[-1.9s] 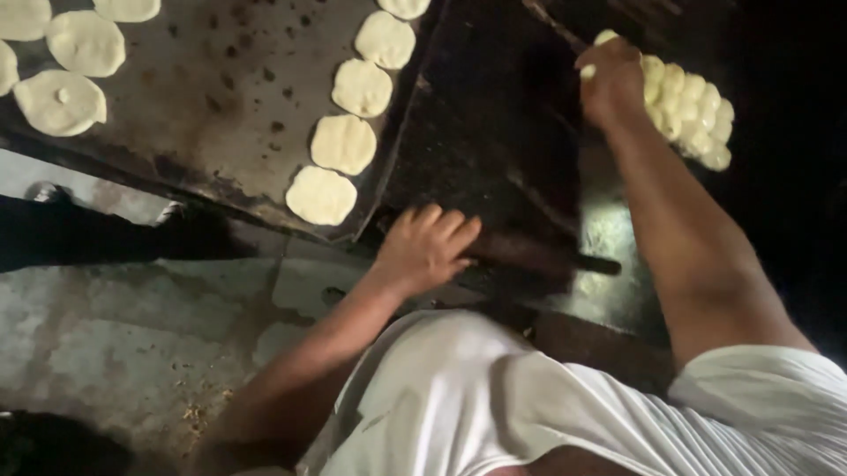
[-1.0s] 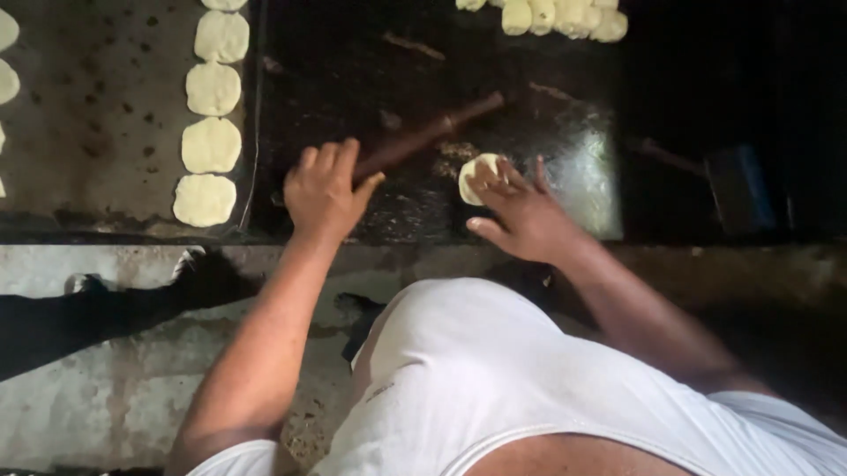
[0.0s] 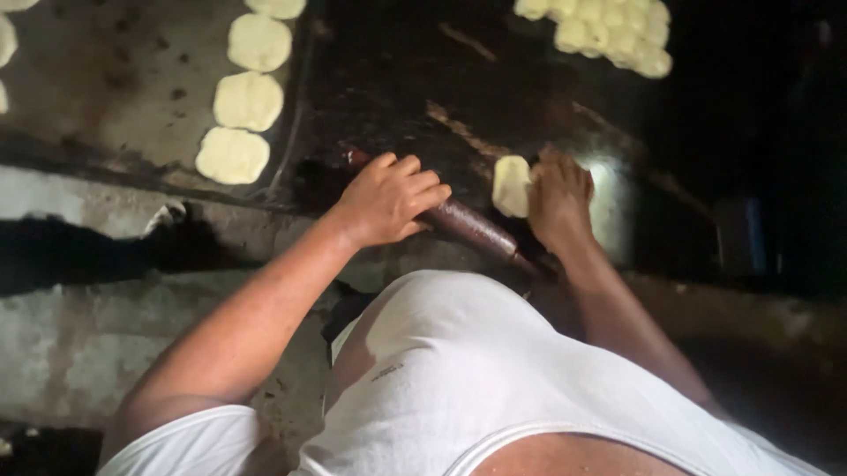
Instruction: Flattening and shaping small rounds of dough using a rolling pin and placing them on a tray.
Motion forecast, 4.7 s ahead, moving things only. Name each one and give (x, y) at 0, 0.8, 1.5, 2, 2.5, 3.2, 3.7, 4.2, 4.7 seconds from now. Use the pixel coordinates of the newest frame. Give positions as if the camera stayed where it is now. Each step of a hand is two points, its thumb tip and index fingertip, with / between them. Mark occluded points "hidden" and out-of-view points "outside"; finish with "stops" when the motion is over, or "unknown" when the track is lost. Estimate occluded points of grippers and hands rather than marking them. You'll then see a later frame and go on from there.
dark wooden rolling pin: (453, 218) (404, 228) (433, 213) (418, 151) (425, 133) (497, 174) (433, 211) (435, 203) (422, 206)
pale dough round: (512, 185) (156, 176) (181, 144) stops
pale dough round: hidden hidden hidden (562, 148) (514, 170) (526, 153) (514, 173) (197, 89) (206, 87)
left hand: (421, 227)/(445, 190) (394, 209)/(403, 184) (406, 224)/(411, 185) (404, 182)/(382, 142) (409, 164)/(388, 125) (464, 192)/(477, 145) (408, 226)/(424, 184) (411, 220)/(417, 175) (391, 207)/(400, 179)
right hand: (530, 182)/(536, 167) (200, 175)/(178, 176) (464, 30)/outside (551, 162)/(567, 123) (504, 207)/(508, 169) (598, 178)/(596, 171) (524, 159)/(526, 146) (226, 99)/(201, 100) outside

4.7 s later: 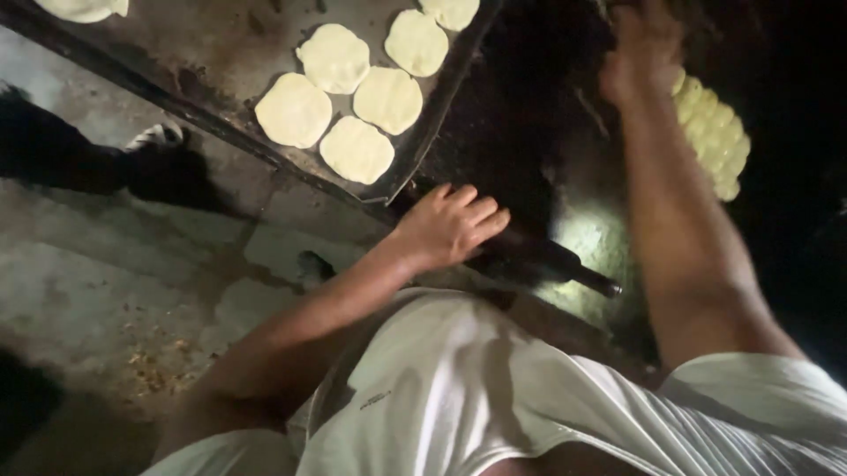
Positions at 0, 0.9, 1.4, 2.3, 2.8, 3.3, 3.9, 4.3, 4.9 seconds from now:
dark wooden rolling pin: (513, 246) (537, 165) (591, 211) (537, 252) (522, 243) (543, 238) (548, 179) (605, 226) (596, 241)
pale dough round: hidden (601, 242) (590, 243) (531, 191) outside stops
pale dough round: hidden hidden hidden hidden hidden (691, 103) (701, 250) (705, 259) (705, 259)
left hand: (481, 235)/(502, 214) (508, 190)/(516, 151) (582, 201)/(576, 164) (506, 249)/(521, 220) (499, 251)/(512, 220) (513, 253)/(530, 212) (527, 195)/(532, 158) (565, 218)/(581, 176) (565, 242)/(595, 209)
right hand: (615, 49)/(616, 17) (559, 278)/(588, 239) (666, 231)/(665, 226) (536, 163)/(529, 149) (427, 39)/(407, 26) (672, 141)/(681, 111) (601, 255)/(647, 220) (677, 262)/(688, 244) (653, 251)/(654, 237)

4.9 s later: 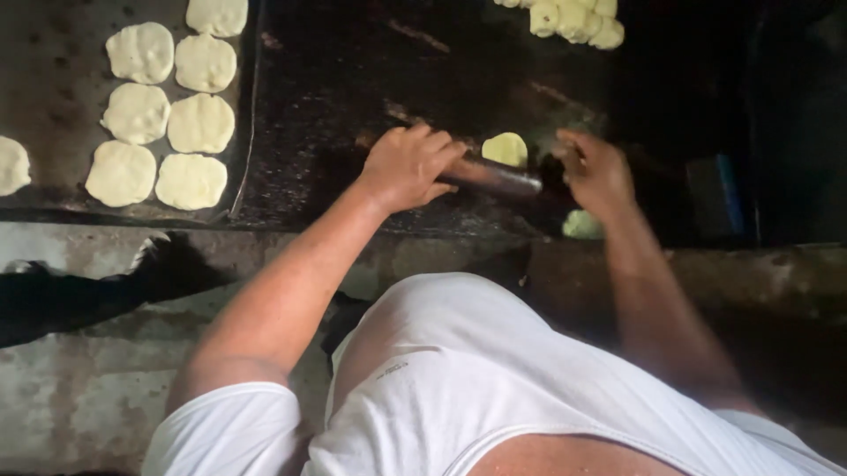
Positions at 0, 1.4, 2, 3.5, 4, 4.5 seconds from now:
dark wooden rolling pin: (479, 175) (401, 198) (401, 174) (457, 180) (434, 199) (409, 192)
pale dough round: hidden hidden outside (480, 149) (481, 138) outside
left hand: (450, 190)/(460, 142) (381, 223)/(376, 181) (379, 200)/(367, 152) (426, 196)/(430, 147) (404, 213)/(406, 167) (386, 211)/(379, 169)
right hand: (566, 149)/(562, 133) outside outside (528, 161)/(523, 142) (485, 119)/(482, 104) outside

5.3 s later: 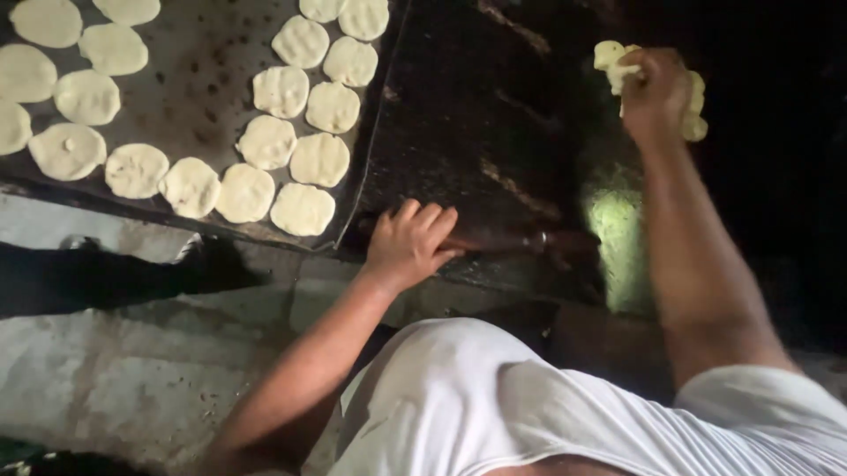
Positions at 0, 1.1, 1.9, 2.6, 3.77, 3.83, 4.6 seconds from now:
dark wooden rolling pin: (483, 238) (547, 194) (489, 250) (460, 262) (497, 252) (495, 246) (522, 194)
pale dough round: (625, 75) (553, 228) (513, 189) hidden outside hidden hidden
pale dough round: hidden hidden hidden hidden hidden (627, 53) (614, 252)
left hand: (452, 253)/(450, 209) (529, 196)/(514, 159) (453, 265)/(462, 226) (434, 274)/(435, 237) (460, 270)/(464, 225) (461, 265)/(466, 218) (505, 218)/(496, 184)
right hand: (631, 86)/(624, 66) (642, 193)/(641, 190) (531, 176)/(539, 155) outside (612, 78)/(611, 36) (630, 74)/(632, 38) (581, 297)/(599, 250)

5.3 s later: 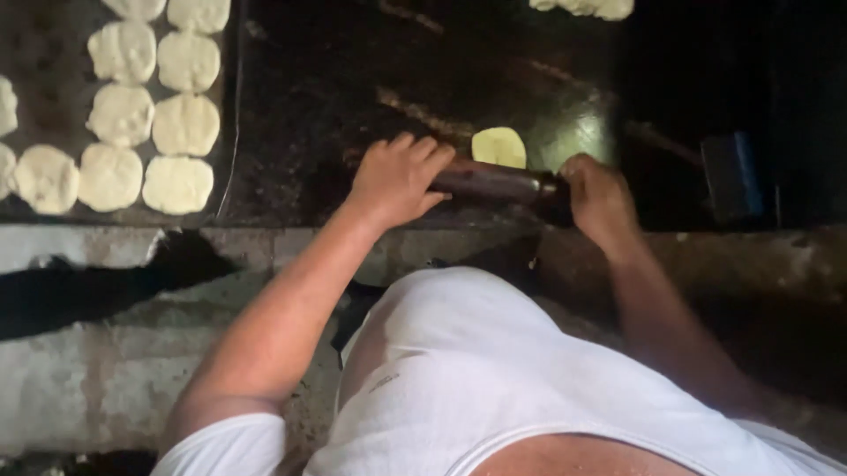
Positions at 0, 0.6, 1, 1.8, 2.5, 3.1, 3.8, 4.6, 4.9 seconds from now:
dark wooden rolling pin: (479, 181) (423, 188) (392, 213) (412, 177) (406, 154) (350, 106) (462, 114) (410, 212) (416, 211)
pale dough round: (499, 148) (430, 132) outside (57, 105) stops
pale dough round: hidden hidden hidden outside (464, 65) (487, 150) (481, 151) (493, 147) (499, 144)
left hand: (446, 191)/(448, 137) (394, 212)/(392, 170) (386, 222)/(382, 175) (391, 202)/(382, 153) (381, 181)/(371, 132) (345, 142)/(307, 106) (440, 119)/(422, 81) (375, 225)/(391, 185) (384, 226)/(399, 182)
right hand: (575, 153)/(568, 155) (429, 113)/(426, 96) (61, 140)/(21, 134) outside (465, 75)/(455, 32) (470, 202)/(479, 132) (572, 85)/(571, 82) (501, 171)/(502, 157) (509, 169)/(510, 163)

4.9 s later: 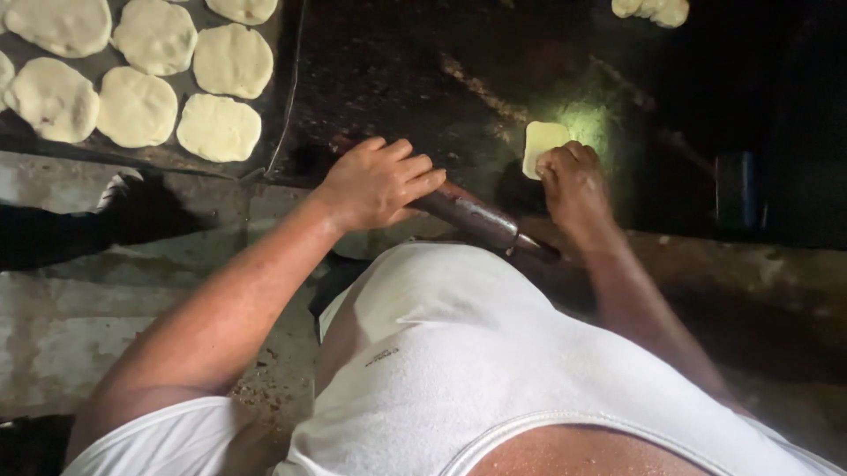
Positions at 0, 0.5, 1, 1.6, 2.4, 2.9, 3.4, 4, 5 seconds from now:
dark wooden rolling pin: (453, 206) (465, 196) (477, 191) (479, 193) (458, 209) (488, 208) (463, 183) (428, 106) (498, 172)
pale dough round: (545, 149) (549, 147) (549, 147) (524, 153) outside outside outside outside hidden
left hand: (415, 216)/(441, 174) (429, 213)/(445, 164) (437, 208)/(454, 163) (437, 201)/(450, 168) (428, 220)/(436, 176) (437, 205)/(450, 182) (432, 196)/(438, 146) (411, 138)/(383, 94) (473, 179)/(476, 125)
right hand: (542, 175)/(544, 169) (669, 199)/(678, 197) (649, 188)/(654, 183) (554, 132)/(559, 117) outside outside (625, 13)/outside (541, 155)/(546, 98) (582, 156)/(578, 145)

